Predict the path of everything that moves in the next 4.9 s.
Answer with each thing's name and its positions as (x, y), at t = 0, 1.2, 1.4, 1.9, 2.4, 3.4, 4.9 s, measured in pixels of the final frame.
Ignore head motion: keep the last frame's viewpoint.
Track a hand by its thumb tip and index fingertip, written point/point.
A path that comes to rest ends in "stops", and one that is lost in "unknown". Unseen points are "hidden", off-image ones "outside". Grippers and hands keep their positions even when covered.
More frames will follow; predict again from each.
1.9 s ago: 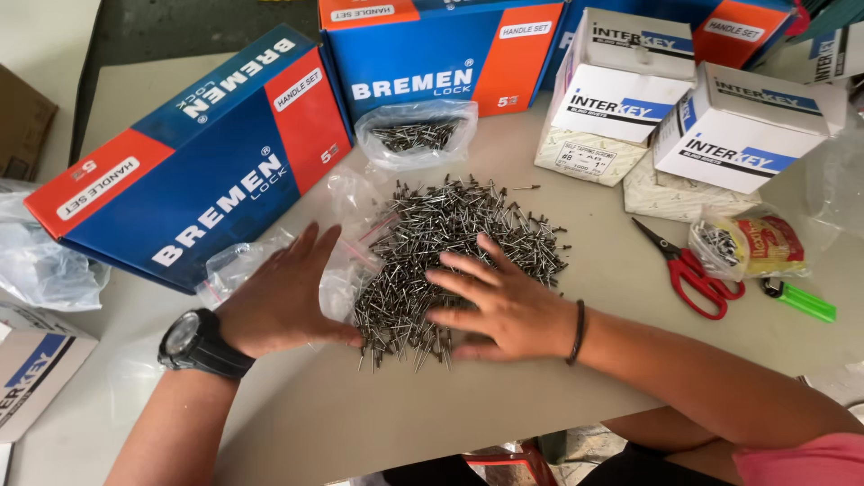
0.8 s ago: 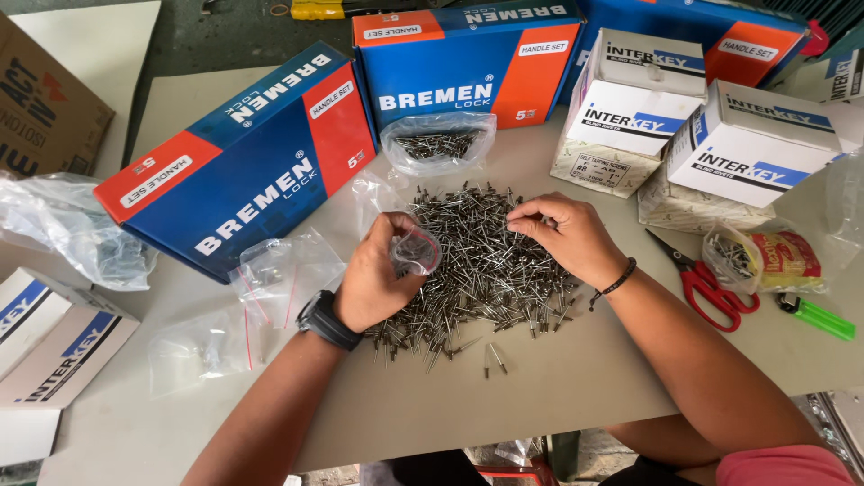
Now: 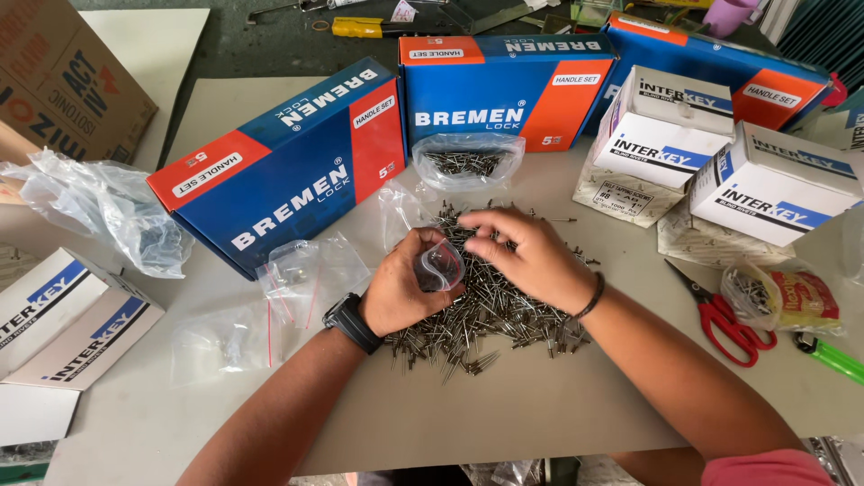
right hand: (470, 245)/(458, 220) (476, 236)/(470, 215) (490, 251)/(487, 236) (503, 224)/(491, 222) (469, 238)/(458, 228) (464, 238)/(456, 226) (489, 245)/(482, 241)

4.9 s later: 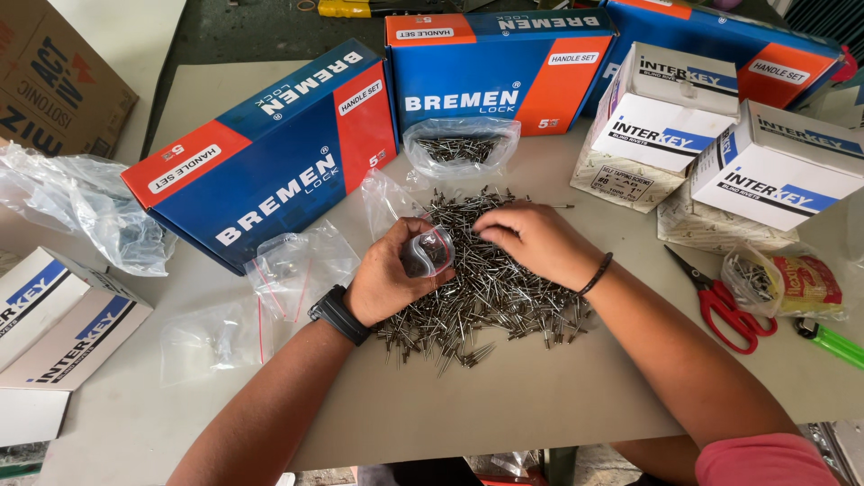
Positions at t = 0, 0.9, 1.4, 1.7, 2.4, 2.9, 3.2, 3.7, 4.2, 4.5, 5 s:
small clear zip bag with red seal: (428, 252) (425, 248) (386, 209) (420, 244) stops
metal rivet: hidden hidden hidden hidden hidden hidden hidden hidden (482, 236) (455, 225) hidden
left hand: (456, 274)/(435, 232) (450, 268)/(433, 231) (413, 227)/(401, 208) (450, 267)/(427, 227) stops
right hand: (483, 234)/(476, 230) (490, 217)/(479, 214) (477, 235)/(470, 231) (487, 210)/(481, 205) (469, 259)/(470, 244) (474, 257)/(470, 253) (488, 234)/(479, 228) (474, 250)/(477, 220) (493, 229)/(482, 229) (473, 228)/(459, 220) (461, 267)/(466, 250)

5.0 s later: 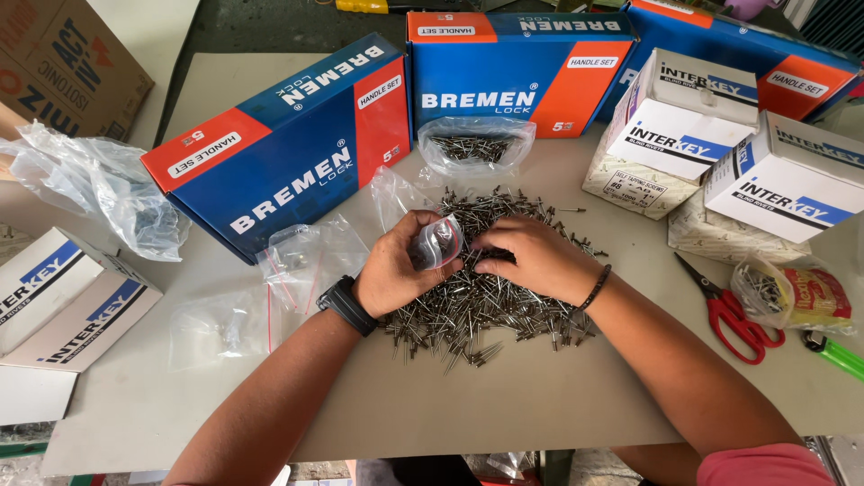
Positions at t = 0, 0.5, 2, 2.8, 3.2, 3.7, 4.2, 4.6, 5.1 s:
right hand: (473, 265)/(478, 249) (478, 262)/(476, 251) (499, 224)/(488, 220) (487, 253)/(488, 253) (485, 259)/(486, 252) (488, 250)/(484, 247) (466, 223)/(459, 209) (478, 263)/(480, 262) (490, 247)/(488, 249)

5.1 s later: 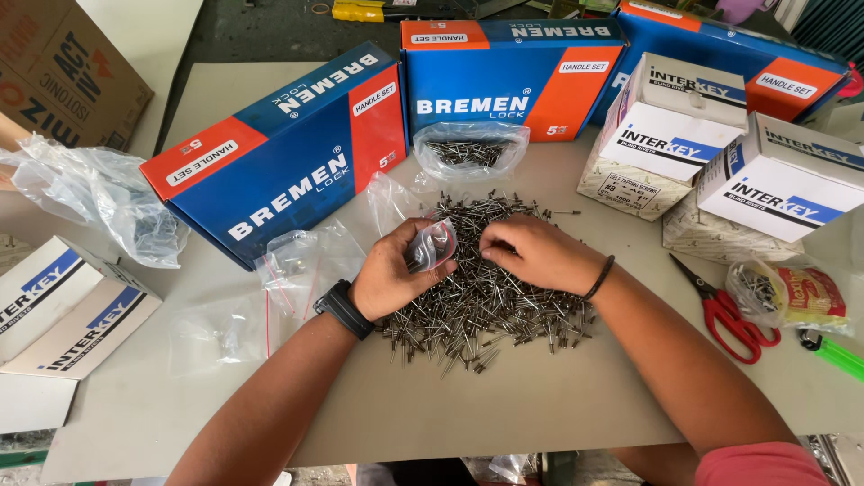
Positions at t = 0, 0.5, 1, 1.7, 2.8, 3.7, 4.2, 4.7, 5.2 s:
small clear zip bag with red seal: (432, 246) (433, 247) (430, 245) (430, 246) (432, 248) (421, 237) (414, 230) (425, 241) (435, 248)
metal rivet: (483, 252) (457, 222) hidden hidden hidden hidden hidden hidden hidden
metal rivet: hidden hidden hidden hidden hidden hidden (479, 240) (480, 239) (452, 238)
left hand: (455, 268)/(442, 232) (460, 269)/(446, 234) (456, 267)/(443, 231) (454, 269)/(441, 233) (455, 269)/(442, 232) (446, 257)/(434, 227) (438, 250)/(426, 222) (449, 263)/(436, 226) (458, 272)/(444, 232)
right hand: (486, 250)/(484, 252) (472, 214)/(471, 206) (465, 278)/(467, 265) (462, 234)/(453, 215) (496, 230)/(488, 236) (473, 268)/(468, 259) (488, 235)/(481, 229) (498, 238)/(491, 230) (468, 236)/(459, 213)

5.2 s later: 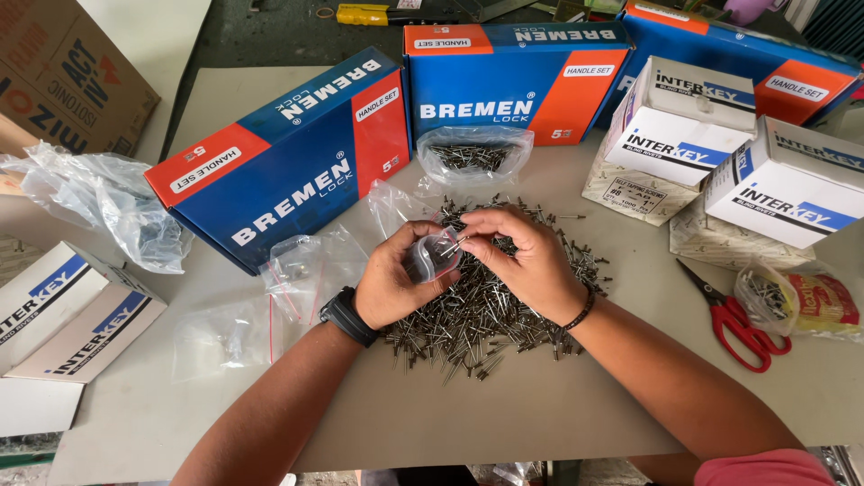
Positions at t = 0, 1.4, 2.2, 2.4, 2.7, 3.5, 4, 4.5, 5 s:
small clear zip bag with red seal: (436, 254) (428, 252) (425, 246) (425, 247) (424, 250) (410, 235) (407, 245) (425, 258) (432, 258)
left hand: (459, 278)/(446, 237) (454, 273)/(438, 236) (447, 265)/(432, 232) (448, 265)/(432, 234) (450, 267)/(433, 234) (437, 255)/(425, 226) (442, 265)/(413, 229) (450, 278)/(428, 224) (449, 268)/(434, 237)
right hand: (469, 242)/(460, 219) (465, 225)/(462, 214) (471, 281)/(469, 276) (478, 264)/(473, 260) (491, 234)/(481, 233) (461, 292)/(459, 277) (479, 250)/(469, 247) (446, 265)/(428, 244) (489, 272)/(490, 262)

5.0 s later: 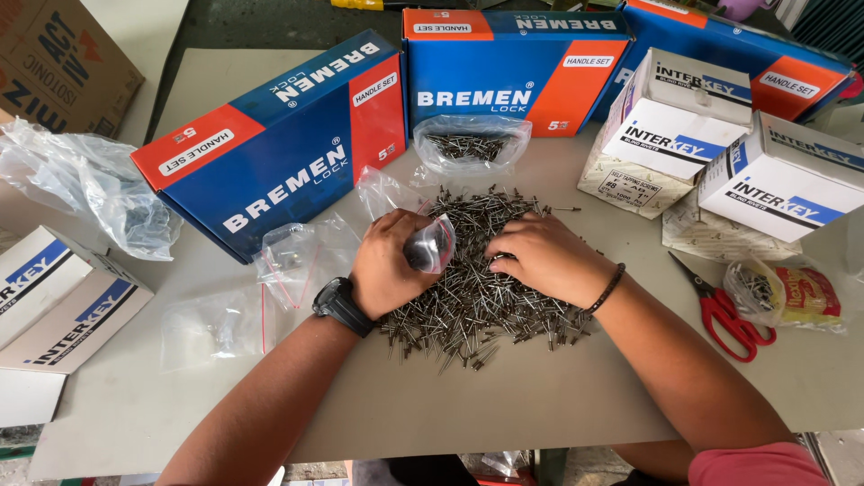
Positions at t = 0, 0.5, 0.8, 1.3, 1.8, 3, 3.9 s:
small clear zip bag with red seal: (431, 247) (421, 240) (425, 245) (424, 243) (423, 242) (416, 229) (422, 237)
metal rivet: hidden (479, 231) (460, 212) hidden hidden hidden hidden
right hand: (488, 262)/(488, 252) (498, 226)/(489, 222) (485, 212)/(483, 200) (504, 246)/(509, 214) (499, 227)/(490, 227) (475, 256)/(474, 243) (525, 236)/(526, 213)

